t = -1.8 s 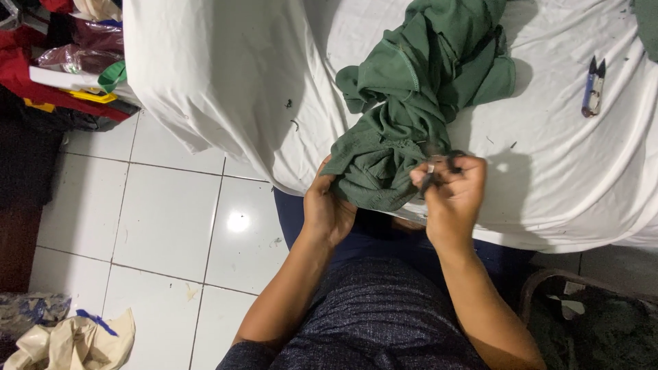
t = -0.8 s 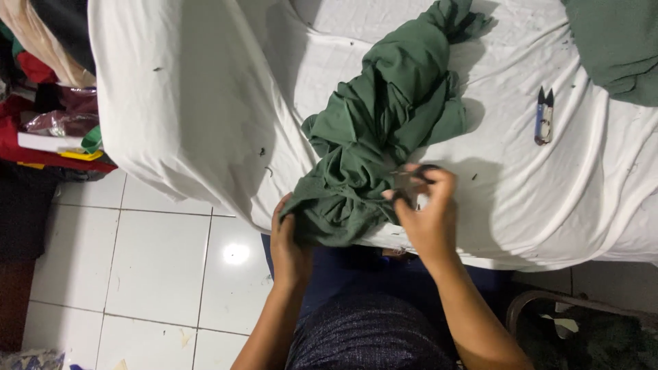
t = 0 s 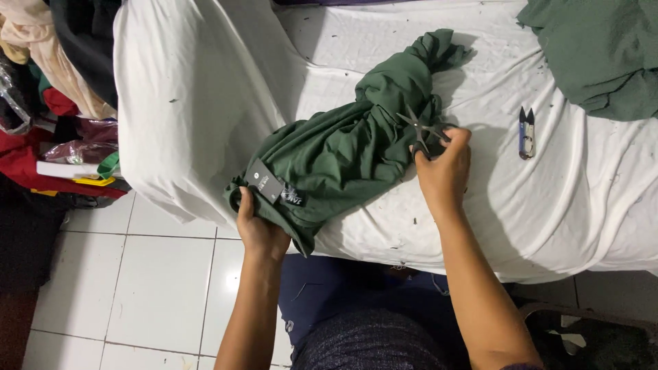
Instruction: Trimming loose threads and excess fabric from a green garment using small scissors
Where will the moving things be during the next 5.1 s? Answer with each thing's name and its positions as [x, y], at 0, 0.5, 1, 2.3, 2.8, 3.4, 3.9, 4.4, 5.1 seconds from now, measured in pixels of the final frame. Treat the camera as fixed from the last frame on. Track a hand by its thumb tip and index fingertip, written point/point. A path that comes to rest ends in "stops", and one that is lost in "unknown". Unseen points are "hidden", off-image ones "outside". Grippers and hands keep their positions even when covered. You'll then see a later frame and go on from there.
green shirt with black tag: [344, 149] [345, 153] [350, 164] [375, 125] [346, 146] [335, 128] [359, 147] [355, 146] [353, 140]
black-handled scissors: [424, 132] [549, 136] [441, 177] [473, 150] [449, 165] [521, 70] [495, 185] [435, 165] [372, 146]
left hand: [240, 185]/[267, 171] [199, 178]/[216, 157] [327, 238]/[296, 193] [291, 114]/[302, 102] [250, 165]/[247, 148] [245, 176]/[204, 155] [317, 221]/[290, 207] [289, 235]/[279, 225] [277, 217]/[282, 215]
right hand: [416, 149]/[447, 138] [514, 140]/[552, 147] [450, 196]/[462, 171] [451, 147]/[491, 141] [436, 175]/[464, 154] [482, 71]/[537, 55] [477, 181]/[506, 177] [425, 165]/[455, 159] [360, 156]/[389, 140]

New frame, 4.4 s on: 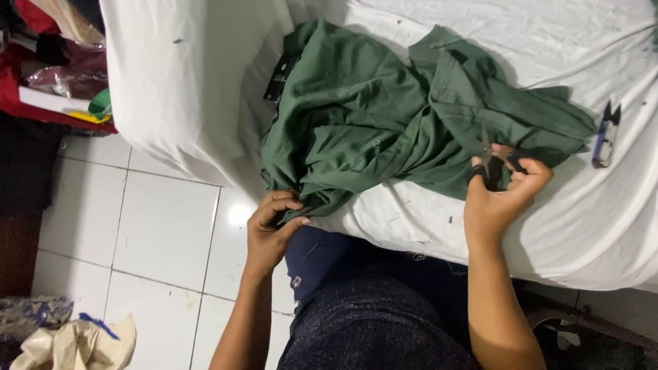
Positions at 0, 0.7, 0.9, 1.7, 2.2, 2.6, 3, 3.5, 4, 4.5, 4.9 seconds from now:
green shirt with black tag: [401, 123] [399, 115] [400, 116] [393, 106] [395, 110] [398, 118] [404, 119] [398, 119] [401, 114] [476, 59] [414, 125]
black-handled scissors: [493, 161] [419, 124] [421, 167] [391, 168] [378, 193] [443, 159] [436, 173] [509, 178] [510, 140] outside [605, 177]
left hand: [311, 217]/[300, 206] [298, 194]/[303, 192] [302, 187]/[307, 185] [346, 190]/[339, 180] [322, 174]/[330, 167] [330, 188]/[317, 174] [349, 212]/[328, 170] [232, 175]/[224, 155] [342, 174]/[335, 122] [246, 88]/[250, 17] [292, 176]/[301, 134]
right hand: [479, 157]/[523, 161] [401, 133]/[443, 121] [397, 159]/[442, 154] [363, 172]/[394, 153] [347, 210]/[382, 178] [409, 173]/[424, 161] [398, 192]/[428, 166] [480, 165]/[535, 169] [469, 146]/[533, 123] outside [565, 177]/[632, 185]

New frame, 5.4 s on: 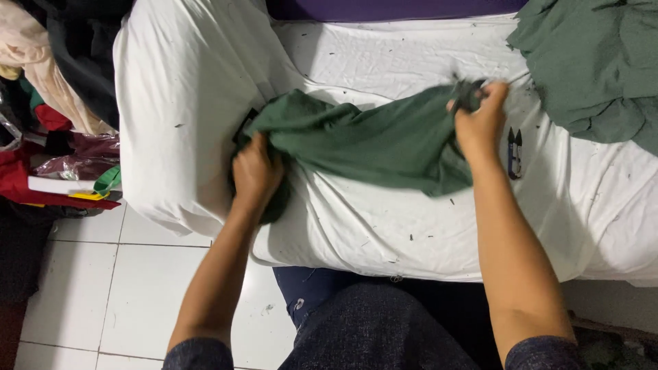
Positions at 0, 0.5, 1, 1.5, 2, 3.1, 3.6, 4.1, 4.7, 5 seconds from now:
green shirt with black tag: [360, 139] [358, 113] [360, 129] [356, 153] [353, 153] [368, 169] [363, 154] stops
black-handled scissors: [466, 95] [504, 149] [470, 179] [443, 244] [470, 244] [508, 259] [515, 167] [428, 227] [452, 207] [435, 209]
left hand: [276, 156]/[267, 144] [256, 178]/[258, 154] [293, 199]/[289, 185] [246, 193]/[249, 185] [304, 202]/[310, 200] [283, 232]/[284, 219] [276, 198]/[277, 190] [313, 207]/[278, 176] [289, 184]/[274, 168] [290, 184]/[274, 167]
right hand: [451, 103]/[481, 92] [489, 149]/[527, 139] [446, 180]/[487, 169] [432, 241]/[451, 235] [445, 243]/[469, 228] [477, 266]/[496, 244] [490, 157]/[531, 153] [409, 234]/[436, 219] [427, 212]/[464, 201] [418, 213]/[449, 201]

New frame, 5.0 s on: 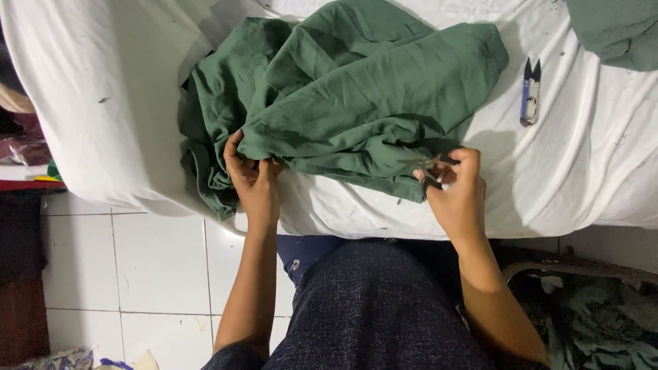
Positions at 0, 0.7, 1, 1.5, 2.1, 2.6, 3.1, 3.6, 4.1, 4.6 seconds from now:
green shirt with black tag: [344, 103] [343, 100] [333, 105] [318, 115] [319, 106] [390, 57] [366, 77] [351, 87] [351, 93] [363, 91]
black-handled scissors: [432, 169] [452, 163] [477, 150] [473, 106] [428, 140] [614, 63] outside [505, 124] [507, 140] [530, 151]
left hand: [262, 154]/[241, 135] [385, 186]/[387, 177] [310, 198]/[317, 196] [273, 208]/[268, 196] [225, 139]/[219, 117] [274, 7]/[275, 3] [173, 57]/[178, 60] [230, 129]/[228, 118] [267, 141]/[259, 132] [302, 155]/[303, 138]
right hand: [413, 174]/[448, 159] [422, 168]/[441, 155] [452, 151]/[487, 137] [450, 107]/[480, 90] [426, 155]/[433, 127] [552, 67]/[602, 66] [589, 104]/[640, 90] [471, 125]/[520, 113] [488, 139]/[519, 130] [504, 146]/[532, 145]

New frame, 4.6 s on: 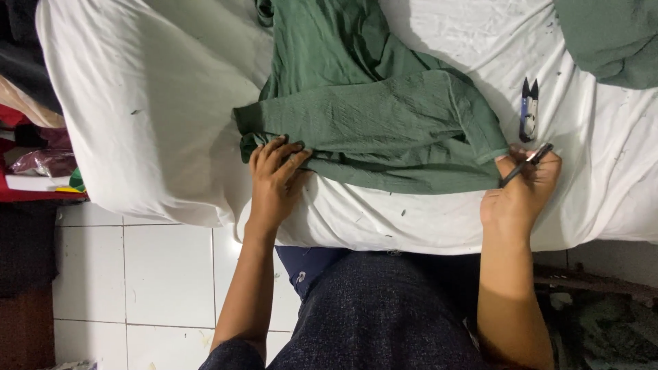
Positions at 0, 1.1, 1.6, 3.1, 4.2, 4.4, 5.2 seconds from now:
green shirt with black tag: [365, 108] [361, 109] [357, 115] [356, 134] [377, 52] [334, 103] [357, 143]
black-handled scissors: [526, 164] [401, 176] [481, 153] [559, 165] outside [638, 71] [469, 173]
left hand: [307, 167]/[309, 152] [343, 181]/[344, 159] [340, 210]/[336, 203] [230, 194]/[238, 194] outside [170, 115]/[186, 81] [240, 197]/[249, 196]
right hand: [502, 160]/[529, 158] [380, 175]/[400, 166] [465, 148]/[504, 145] [520, 174]/[532, 159] outside [572, 72]/[614, 63] [452, 182]/[477, 168]

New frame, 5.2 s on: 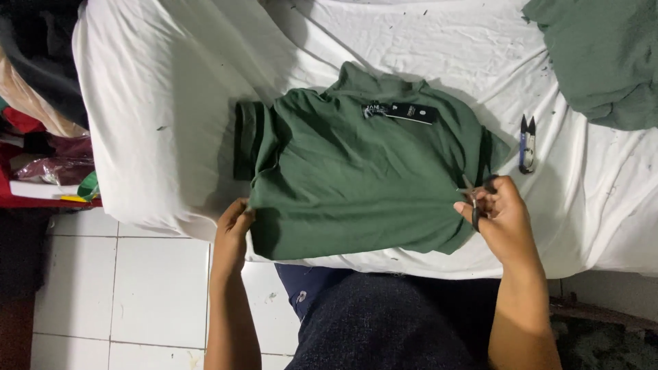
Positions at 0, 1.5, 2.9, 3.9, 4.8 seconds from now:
black-handled scissors: [474, 197] [466, 192] [404, 222] [409, 226] [412, 222]
left hand: [251, 211]/[259, 210] [283, 250]/[287, 258] [441, 290]/[434, 286] [404, 293]/[396, 294] [315, 264]/[299, 204]
right hand: [457, 205]/[481, 193] [452, 194]/[475, 188] [378, 232]/[399, 223] [384, 226]/[406, 219] [414, 216]/[413, 207]

